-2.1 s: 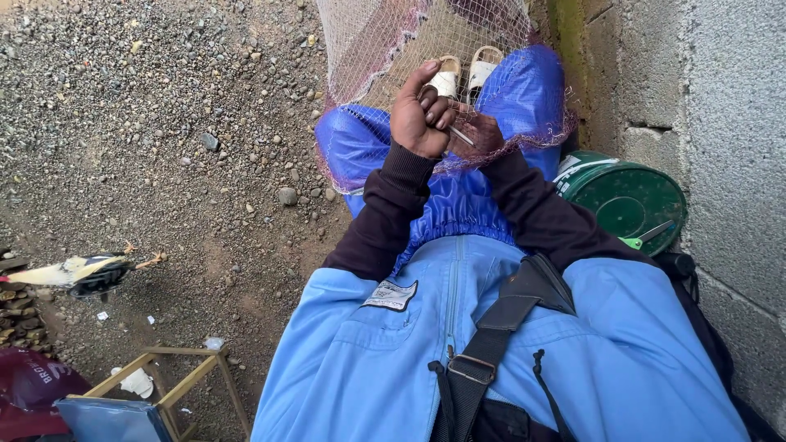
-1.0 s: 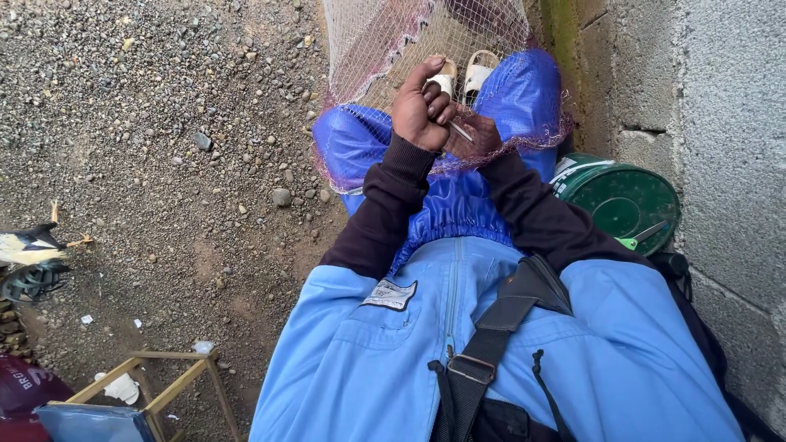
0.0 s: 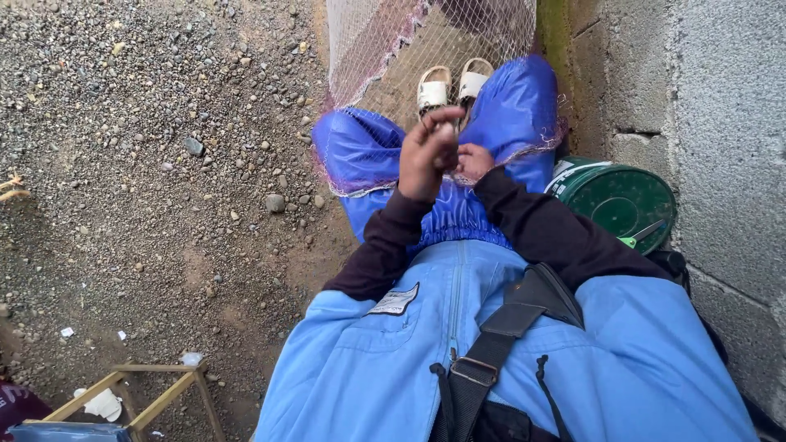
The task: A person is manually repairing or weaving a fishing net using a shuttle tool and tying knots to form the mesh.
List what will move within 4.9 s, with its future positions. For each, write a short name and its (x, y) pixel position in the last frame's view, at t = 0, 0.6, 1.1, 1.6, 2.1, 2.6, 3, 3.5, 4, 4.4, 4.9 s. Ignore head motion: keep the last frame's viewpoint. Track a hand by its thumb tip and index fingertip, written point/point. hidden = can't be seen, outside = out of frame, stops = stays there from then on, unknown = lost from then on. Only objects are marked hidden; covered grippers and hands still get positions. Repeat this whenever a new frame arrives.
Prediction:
green-handled scissors: (637, 236) (637, 236) (637, 236) (662, 231) (672, 233) (680, 224) (648, 241) (485, 281) (472, 269) (450, 197) (465, 111)
thin netting needle: hidden hidden (509, 147) (502, 154) (496, 160) (492, 144) (512, 139) (508, 137) (504, 135) (500, 133) (497, 117)
pink and white fishing net: (432, 79) (430, 80) (440, 77) (448, 71) (453, 68) (448, 69) (445, 79) (447, 84) (454, 69) (441, 58) (426, 52)
left hand: (449, 129)/(459, 111) (476, 189)/(481, 169) (506, 198)/(505, 162) (642, 263)/(652, 216) (655, 213)/(651, 212) (661, 210)/(660, 212) (603, 230)/(652, 225) (472, 282)/(492, 281) (446, 284)/(469, 264) (449, 214)/(467, 178) (454, 133)/(483, 93)
right hand: (461, 141)/(454, 145) (488, 122)/(472, 119) (519, 83)/(508, 83) (504, 94)/(495, 91) (507, 106)/(498, 101) (512, 102)/(502, 99) (522, 75)/(516, 60) (484, 72)/(481, 54) (498, 70)/(496, 41) (491, 63)/(487, 58) (501, 55)/(495, 52)

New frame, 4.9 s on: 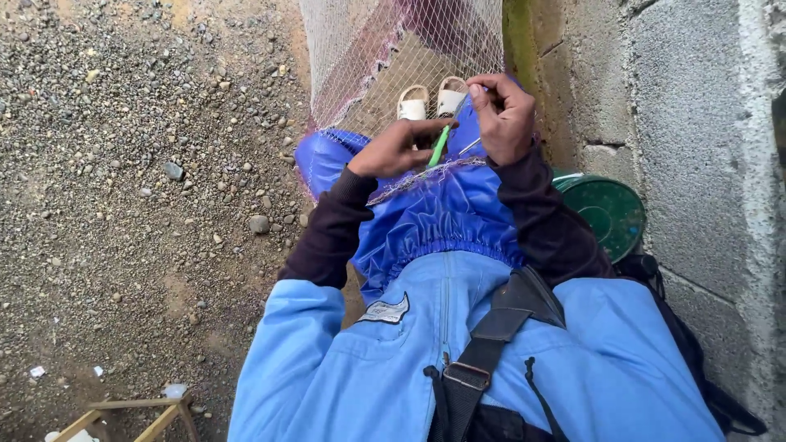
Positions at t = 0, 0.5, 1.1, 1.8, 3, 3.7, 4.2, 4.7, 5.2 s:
green-handled scissors: (442, 139) (450, 115) (451, 118) (453, 114) hidden (577, 235) stops
thin netting needle: (472, 145) (469, 144) (470, 143) (469, 144) (498, 134) hidden hidden hidden hidden
left hand: (433, 159)/(458, 122) (440, 140)/(461, 100) (448, 140)/(463, 103) (450, 132)/(466, 95) (621, 246)/(607, 253) (424, 224)/(411, 161) (432, 194)/(407, 158) (387, 169)/(389, 146) (425, 205)/(465, 219)
right hand: (473, 90)/(468, 87) (474, 89)/(469, 84) (477, 87)/(473, 82) (481, 87)/(475, 82) (445, 148)/(442, 147) (417, 155)/(408, 154) (421, 148)/(411, 150) (410, 163)/(399, 159) (448, 135)/(436, 131)

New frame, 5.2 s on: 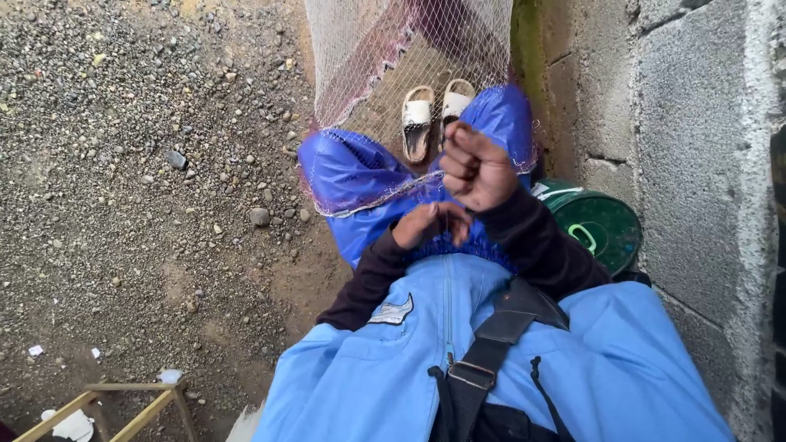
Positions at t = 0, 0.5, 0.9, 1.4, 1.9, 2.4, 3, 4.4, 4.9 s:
thin netting needle: hidden hidden hidden hidden (504, 168) (417, 189) (396, 178) (420, 164) (435, 133)
left hand: (430, 202)/(468, 217) (390, 152)/(396, 135) (393, 96)/(390, 101) (396, 92)/(393, 97) (501, 147)/(517, 148) (414, 177)/(418, 152) (406, 161)/(408, 155) (422, 166)/(421, 129) (428, 139)/(422, 120)
right hand: (459, 133)/(448, 128) (505, 91)/(498, 91) (478, 95)/(475, 93) (480, 89)/(475, 86) (493, 78)/(488, 77) (495, 112)/(490, 111) (448, 140)/(447, 134) (462, 120)/(458, 131) (459, 118)/(456, 129)

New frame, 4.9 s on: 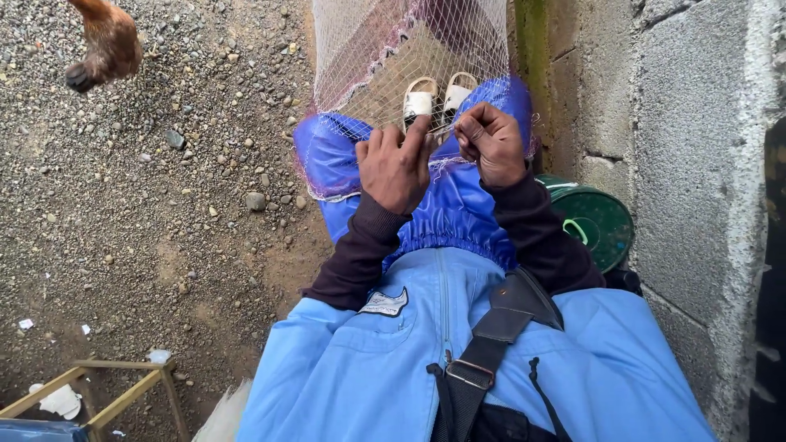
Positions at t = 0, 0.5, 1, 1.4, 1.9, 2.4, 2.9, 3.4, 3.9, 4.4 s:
thin netting needle: (440, 130) (443, 122) (434, 125) (442, 150) (454, 188) (442, 182) (431, 177) (421, 172) (431, 171) (438, 174)
left hand: (432, 136)/(426, 116) (445, 136)/(436, 117) (436, 119)/(430, 112) (461, 123)/(461, 103) (452, 178)/(466, 173) (426, 130)/(428, 125) (470, 177)/(476, 139) (413, 164)/(415, 131) (424, 164)/(437, 141) (432, 168)/(446, 148)
right hand: (464, 116)/(460, 127) (468, 109)/(464, 122) (467, 111)/(463, 123) (461, 112)/(460, 121) (456, 104)/(462, 117) (458, 101)/(456, 114) (452, 106)/(451, 114) (450, 103)/(448, 111) (446, 115)/(446, 118) (440, 129)/(442, 131)

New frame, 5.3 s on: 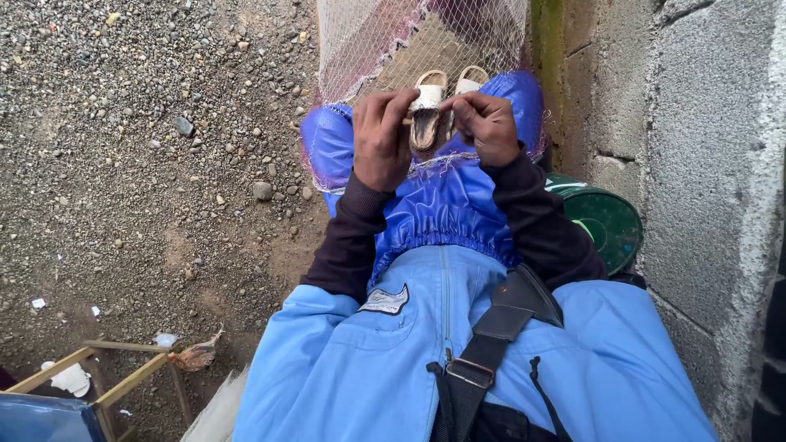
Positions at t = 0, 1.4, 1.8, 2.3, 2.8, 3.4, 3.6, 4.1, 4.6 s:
thin netting needle: (410, 120) hidden (427, 84) (479, 182) (479, 200) (476, 200) (470, 204) (421, 120) (417, 140)
pink and white fishing net: (422, 80) (416, 80) (411, 79) (408, 78) (406, 81) (398, 84) (398, 85) (403, 81) (409, 79)
left hand: (411, 114)/(418, 89) (397, 85)/(401, 71) (436, 90)/(422, 54) (470, 170)/(479, 162) (474, 204)/(495, 192) (484, 214)/(500, 203) (477, 225)/(492, 210) (417, 130)/(423, 126) (383, 139)/(402, 141)
right hand: (460, 100)/(446, 105) (450, 91)/(438, 90) (455, 85)/(447, 76) (457, 78)/(448, 79) (447, 101)/(436, 103) (452, 108)/(440, 119) (452, 110)/(440, 121) (457, 98)/(445, 111) (452, 90)/(441, 107)

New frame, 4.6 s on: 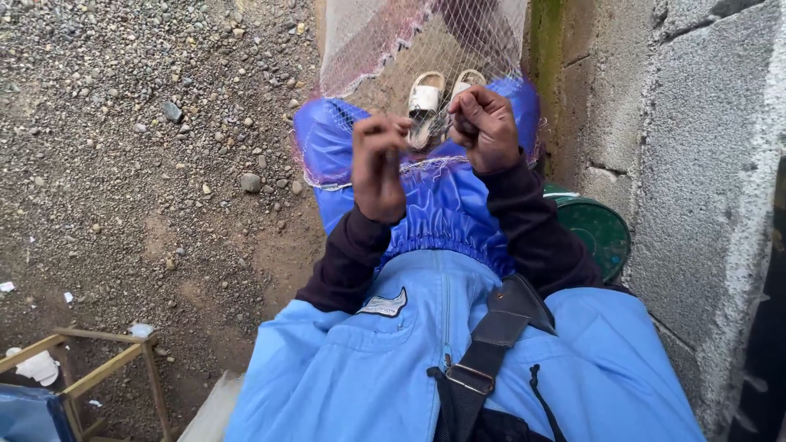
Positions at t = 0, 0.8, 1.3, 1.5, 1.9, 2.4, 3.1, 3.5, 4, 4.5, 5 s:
thin netting needle: (427, 142) (418, 165) (416, 175) (409, 185) (420, 170) (420, 172) (419, 172) (429, 144) (447, 96) (454, 87) (453, 92)
left hand: (397, 140)/(416, 143) (408, 185)/(423, 174) (415, 186)/(426, 185) (407, 180)/(421, 173) (414, 181)/(420, 183) (426, 179)/(408, 196) (430, 175)/(406, 198) (438, 191)/(413, 159) (432, 102)/(429, 92) (440, 94)/(440, 85) (441, 100)/(440, 94)
right hand: (466, 94)/(453, 110) (486, 71)/(478, 83) (471, 69)/(465, 82) (475, 68)/(468, 82) (477, 64)/(469, 78) (474, 70)/(466, 84) (471, 72)/(463, 87) (477, 76)/(468, 89) (482, 84)/(469, 94) (479, 86)/(464, 94) (480, 86)/(462, 95)

